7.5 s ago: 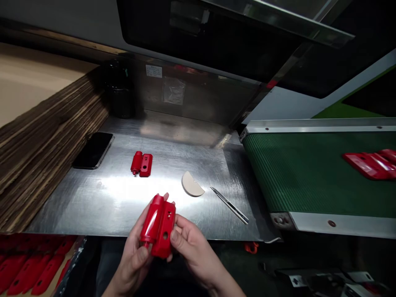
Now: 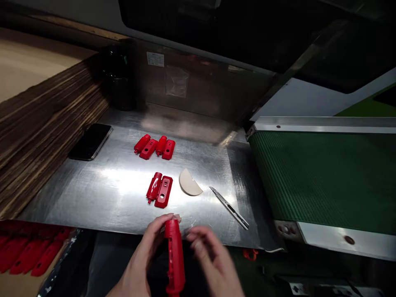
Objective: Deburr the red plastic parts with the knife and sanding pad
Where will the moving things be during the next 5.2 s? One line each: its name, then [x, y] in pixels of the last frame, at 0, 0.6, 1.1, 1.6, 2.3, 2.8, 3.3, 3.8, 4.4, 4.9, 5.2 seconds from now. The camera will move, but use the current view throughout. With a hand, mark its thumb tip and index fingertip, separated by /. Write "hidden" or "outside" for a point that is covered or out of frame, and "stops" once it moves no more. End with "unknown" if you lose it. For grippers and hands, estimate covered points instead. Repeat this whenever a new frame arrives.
red plastic part: [174, 256] [170, 266] [186, 275] [164, 284] outside outside outside outside outside outside outside
silver utility knife: [230, 209] [245, 226] [243, 265] [216, 248] [158, 281] [153, 274] [156, 271] [156, 269] [155, 279] stops
left hand: outside/[168, 218] [169, 237]/[174, 237] [184, 235]/[193, 242] [168, 247]/[177, 241] outside/[161, 256] outside/[159, 252] outside/[160, 251] outside/[160, 250] outside/[147, 256] outside/[148, 256] outside/[150, 257]
right hand: [198, 235]/[191, 230] [240, 220]/[236, 231] [243, 257]/[232, 254] [215, 248]/[200, 233] [164, 275]/outside [163, 269]/[168, 292] [167, 268]/[170, 290] [167, 269]/[164, 278] [163, 280]/[170, 294] [161, 285]/outside [162, 281]/[171, 296]

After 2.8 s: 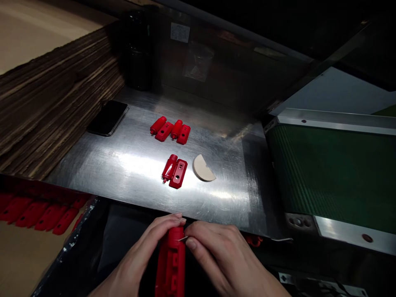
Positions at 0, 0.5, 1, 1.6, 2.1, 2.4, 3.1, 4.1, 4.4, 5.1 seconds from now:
red plastic part: [171, 262] [172, 261] [171, 258] [168, 267] [169, 272] [168, 271] [170, 270] [179, 255] [177, 234] [161, 203]
silver utility knife: [187, 238] [189, 237] [188, 236] [186, 243] [185, 245] [185, 244] [185, 243] [211, 218] [203, 260] [235, 184]
left hand: outside/[179, 224] outside/[181, 223] [172, 278]/[184, 222] [158, 294]/[168, 226] outside/[170, 226] outside/[172, 227] outside/[176, 225] outside/[180, 215] [179, 280]/[166, 203] [153, 218]/[151, 181]
right hand: [187, 238]/[190, 258] [190, 238]/[192, 256] [190, 238]/[185, 246] [187, 247]/[192, 260] [184, 251]/[191, 265] [185, 248]/[192, 262] [184, 246]/[192, 260] [198, 212]/[195, 219] [193, 227]/[182, 234] [231, 181]/[226, 174]

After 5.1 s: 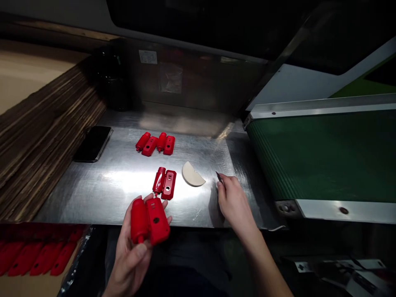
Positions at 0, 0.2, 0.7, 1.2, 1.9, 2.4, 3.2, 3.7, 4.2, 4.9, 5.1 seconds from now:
red plastic part: [149, 221] [143, 215] [142, 212] [135, 214] [133, 213] [130, 218] [130, 190] [127, 185] stops
red plastic part: [165, 183] [165, 183] [165, 183] [165, 183] [165, 183] [165, 183] [165, 183] [161, 198] [158, 236] [175, 256] [171, 258]
beige half-round sanding pad: [192, 175] [192, 175] [175, 215] [163, 214] [157, 226] [191, 184] [197, 182] stops
silver utility knife: [223, 185] [225, 185] [225, 185] [225, 185] [225, 185] [225, 185] [225, 185] [225, 185] [224, 181] [191, 233] [185, 237]
left hand: [141, 237]/[139, 200] [131, 222]/[139, 196] [144, 222]/[130, 194] [149, 222]/[124, 198] [147, 224]/[124, 196] [118, 228]/[119, 196] [90, 215]/[78, 203] [154, 226]/[144, 203] [156, 281]/[153, 204] [170, 256]/[179, 220] [177, 291]/[176, 220]
right hand: [218, 184]/[214, 177] [202, 177]/[204, 170] [177, 213]/[176, 209] [161, 222]/[158, 217] [159, 225]/[155, 220] [189, 186]/[191, 188] [132, 203]/[132, 209] [157, 223]/[169, 174] [223, 176]/[222, 177] [192, 231]/[191, 249] [187, 235]/[181, 249]

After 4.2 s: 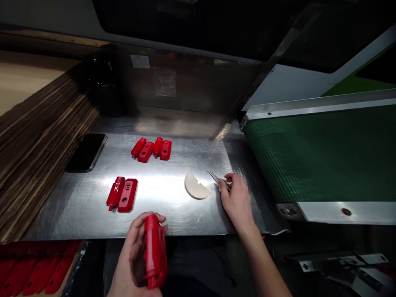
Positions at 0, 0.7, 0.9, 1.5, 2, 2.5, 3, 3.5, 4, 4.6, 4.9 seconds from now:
red plastic part: [155, 250] [173, 273] [168, 276] [164, 280] [166, 287] [167, 294] [166, 291] [169, 290] outside stops
silver utility knife: [223, 184] [190, 245] [183, 251] [179, 258] [180, 268] [181, 273] [213, 225] [232, 197] [188, 274] [183, 278] [182, 279]
left hand: outside/[150, 214] [168, 274]/[177, 231] outside/[173, 232] outside/[171, 236] outside/[176, 246] outside/[179, 252] outside/[177, 245] [172, 288]/[180, 239] outside/[182, 259] outside/[179, 255] outside/[178, 257]
right hand: [222, 180]/[221, 180] [190, 244]/[190, 264] [185, 249]/[179, 264] [179, 257]/[184, 270] [182, 268]/[193, 286] [181, 273]/[190, 288] [188, 240]/[196, 266] [227, 197]/[220, 197] [189, 274]/outside [186, 273]/[191, 295] [184, 275]/[190, 296]

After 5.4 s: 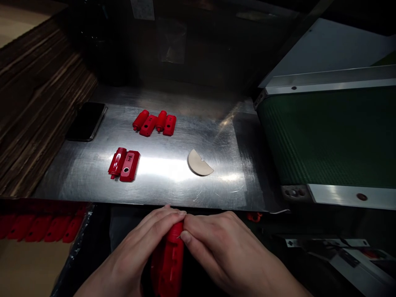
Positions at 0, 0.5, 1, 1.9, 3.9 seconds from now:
red plastic part: [168, 258] [169, 251] [164, 217] [139, 192] [191, 241]
beige half-round sanding pad: [199, 163] [199, 163] [199, 163] [175, 194] [205, 152]
silver utility knife: [204, 204] [218, 182] [228, 166] [242, 177] [242, 177]
left hand: [172, 286]/[176, 216] [172, 276]/[179, 210] [158, 265]/[156, 184] [158, 207]/[128, 171] [197, 261]/[197, 231]
right hand: [181, 234]/[195, 253] [189, 215]/[197, 239] [222, 166]/[222, 157] [174, 202]/[173, 203] unknown

